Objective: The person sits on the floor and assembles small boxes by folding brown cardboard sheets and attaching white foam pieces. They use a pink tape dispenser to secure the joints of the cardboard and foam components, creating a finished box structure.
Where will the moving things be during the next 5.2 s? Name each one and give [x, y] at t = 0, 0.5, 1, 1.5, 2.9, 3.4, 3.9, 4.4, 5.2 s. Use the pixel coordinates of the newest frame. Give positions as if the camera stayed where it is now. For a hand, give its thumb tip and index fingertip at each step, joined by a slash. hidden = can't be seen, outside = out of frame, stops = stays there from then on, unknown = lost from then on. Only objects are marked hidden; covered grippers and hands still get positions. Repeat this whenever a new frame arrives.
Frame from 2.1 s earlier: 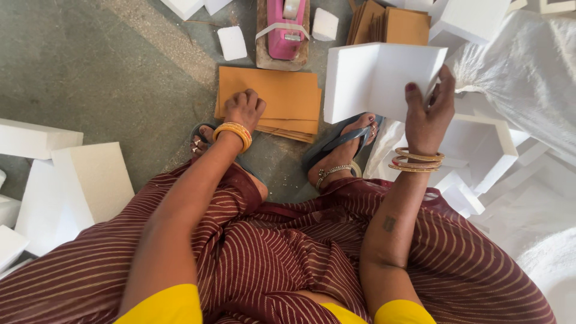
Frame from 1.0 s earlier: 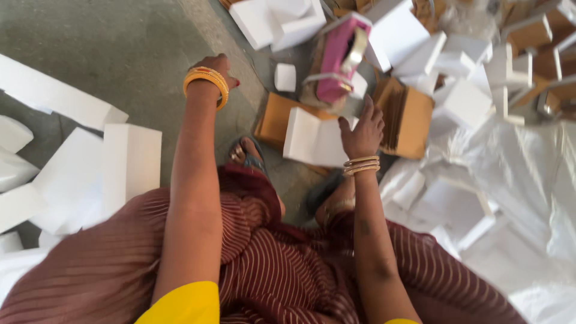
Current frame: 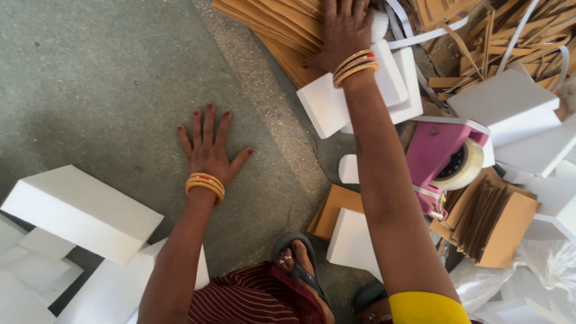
white L-shaped foam piece: [354, 241] [354, 241] [354, 241] [354, 241] [354, 241] [354, 241] [354, 241] [354, 241] [495, 225]
thick stack of long cardboard sheets: [279, 20] [295, 16] [239, 73] [218, 161] [222, 170] [223, 176] [265, 167] [357, 268] [414, 291]
fanned pile of long cardboard sheets: [292, 59] [292, 59] [267, 129] [236, 215] [196, 158] stops
left hand: [251, 151]/[227, 114] [252, 151]/[229, 116] [229, 128]/[190, 98] [128, 175]/[137, 158] [212, 165]/[192, 169] [231, 174]/[201, 149] [266, 186]/[232, 151] [324, 242]/[303, 200] [349, 266]/[339, 209]
right hand: [309, 63]/outside [329, 23]/[333, 2] [293, 103]/[279, 68] [258, 202]/[246, 170] [244, 182]/[249, 125] [255, 189]/[266, 114] [272, 191]/[282, 145] [354, 227]/[387, 180] [500, 246]/[544, 246]

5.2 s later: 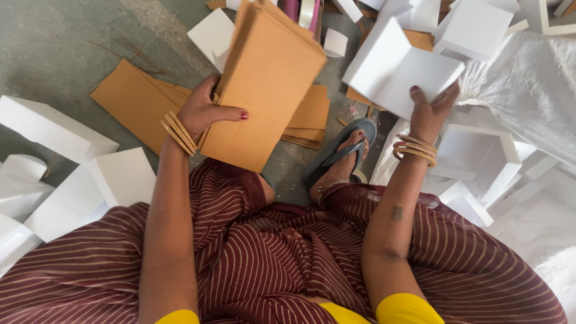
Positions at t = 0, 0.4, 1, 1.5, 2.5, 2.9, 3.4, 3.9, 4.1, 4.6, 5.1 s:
white L-shaped foam piece: [399, 72] [418, 71] [375, 80] [301, 111] [301, 114] [296, 112] [288, 101] [286, 111] stops
thick stack of long cardboard sheets: [263, 86] [282, 111] [287, 121] [254, 102] [315, 114] stops
long brown cardboard sheet: hidden hidden [284, 126] [257, 106] [252, 93] [303, 79] [270, 89] hidden hidden hidden hidden
short creased cardboard sheet: [418, 40] [418, 40] [418, 40] [418, 40] [418, 40] [418, 40] [418, 40] [418, 40] [418, 40] [404, 78] [409, 85]
left hand: [244, 115]/[233, 82] [266, 130]/[261, 90] [277, 117]/[282, 88] [246, 102]/[234, 93] [284, 111]/[268, 89] [272, 120]/[258, 97] [268, 120]/[257, 106] [274, 99]/[268, 80] [275, 97]/[271, 79] [273, 103]/[271, 84] [276, 96]/[273, 77]
right hand: [413, 91]/[451, 75] [430, 93]/[463, 82] [391, 98]/[407, 80] [323, 116]/[344, 93] [329, 115]/[350, 99] [325, 121]/[344, 92] [307, 122]/[322, 107] [319, 119]/[327, 110] [377, 93]/[397, 60] [399, 94]/[410, 41] [405, 97]/[437, 51]

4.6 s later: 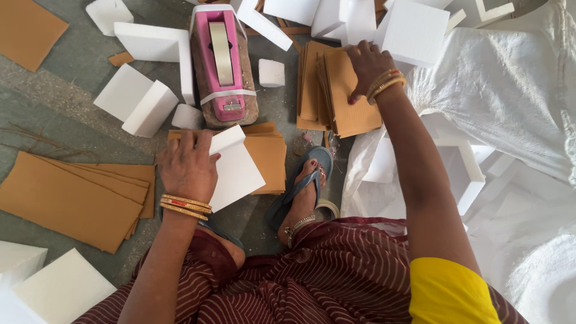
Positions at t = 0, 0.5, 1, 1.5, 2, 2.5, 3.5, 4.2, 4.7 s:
white L-shaped foam piece: [234, 167] [233, 162] [235, 163] [235, 164] [234, 164] [234, 166] [233, 165] [217, 172] [234, 131]
short creased cardboard sheet: [353, 95] [359, 103] [357, 76] [357, 76] [357, 76] [356, 71] [353, 69] [233, 161] [230, 173]
left hand: [217, 158]/[209, 140] [219, 149]/[209, 130] [218, 151]/[209, 131] [218, 152]/[207, 134] [220, 154]/[211, 132] [221, 155]/[213, 131] [222, 153]/[214, 128] [222, 129]/[219, 122] [234, 165]/[225, 123]
right hand: [353, 105]/[352, 48] [359, 107]/[381, 58] [345, 138]/[347, 98] [348, 128]/[344, 84] [346, 115]/[341, 80] [340, 90]/[342, 72] [349, 76]/[349, 64] [262, 184]/[235, 176] [240, 197]/[221, 160]

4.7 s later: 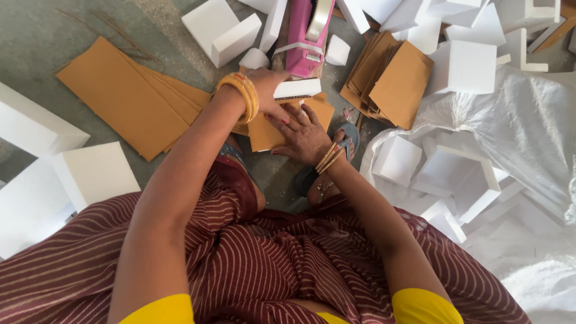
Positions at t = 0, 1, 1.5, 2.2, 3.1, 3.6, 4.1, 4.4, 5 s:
white L-shaped foam piece: [293, 89] [294, 87] [304, 101] [303, 100] [308, 92] [309, 92] [296, 86] [295, 82] [303, 86]
short creased cardboard sheet: [275, 126] [277, 121] [286, 130] [287, 128] [286, 127] [288, 124] [289, 115] [288, 112] [297, 128]
left hand: [283, 118]/[286, 81] [279, 104]/[279, 77] [282, 102]/[300, 83] [290, 109]/[285, 89] [288, 98]/[292, 79] [287, 93]/[294, 77] [236, 183]/[218, 158] [238, 219]/[248, 211] [289, 125]/[303, 90]
right hand: [273, 153]/[268, 114] [251, 139]/[285, 104] [307, 115]/[328, 86] [316, 108]/[313, 82] [301, 110]/[299, 112] [303, 107]/[331, 81] [300, 101]/[322, 81] stops

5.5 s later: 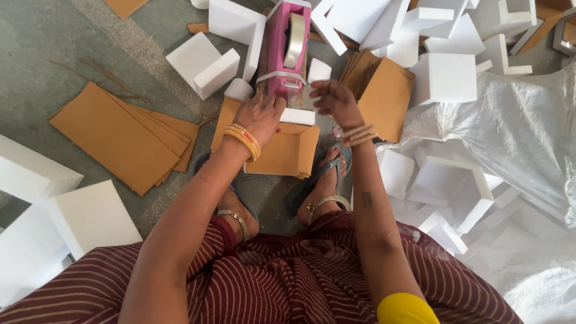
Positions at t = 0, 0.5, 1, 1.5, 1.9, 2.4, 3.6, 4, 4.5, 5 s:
white L-shaped foam piece: [293, 118] [293, 127] [294, 124] [292, 121] [289, 143] [265, 98] [292, 119] [296, 113] [295, 112] [293, 129]
long brown cardboard sheet: hidden hidden hidden hidden [295, 133] [255, 81] hidden hidden hidden hidden
short creased cardboard sheet: [279, 151] [278, 154] [279, 154] [276, 152] [278, 164] [271, 125] [280, 148] [277, 146] [280, 145] [280, 154]
left hand: [277, 123]/[274, 108] [275, 131]/[276, 113] [275, 130]/[278, 112] [276, 130]/[276, 110] [269, 142]/[273, 132] [246, 120]/[222, 111] [283, 130]/[274, 107] [278, 122]/[276, 102] [271, 119]/[277, 102] [268, 130]/[274, 118]
right hand: [324, 89]/[310, 88] [299, 94]/[294, 105] [289, 100]/[286, 105] [282, 104]/[283, 105] [281, 123]/[283, 117] [305, 142]/[305, 127] [296, 74]/[296, 82] [299, 138]/[298, 136] [288, 128]/[310, 128] [312, 107]/[314, 88]

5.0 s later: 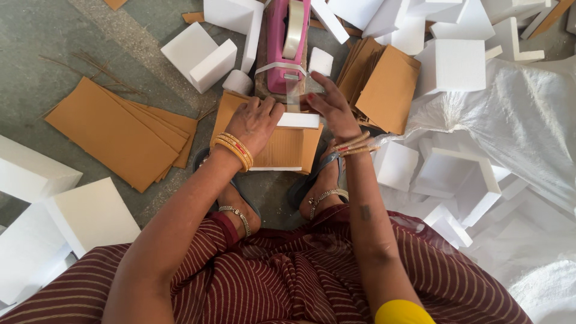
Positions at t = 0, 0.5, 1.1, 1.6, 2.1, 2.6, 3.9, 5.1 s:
white L-shaped foam piece: [293, 121] [295, 117] [294, 114] [292, 104] [292, 137] [271, 118] [286, 107] [297, 126]
short creased cardboard sheet: [281, 148] [282, 146] [282, 144] [281, 137] [282, 156] [276, 141] [286, 134] [295, 148]
left hand: [267, 123]/[274, 111] [270, 118]/[277, 105] [265, 121]/[276, 105] [264, 114]/[274, 96] [268, 137]/[275, 124] [253, 129]/[245, 113] [277, 120]/[273, 88] [276, 136]/[276, 105]
right hand: [313, 99]/[315, 78] [293, 93]/[305, 66] [288, 89]/[299, 64] [283, 81]/[292, 57] [284, 113]/[299, 78] [305, 109]/[313, 88] [303, 113]/[302, 113] [328, 108]/[327, 96]

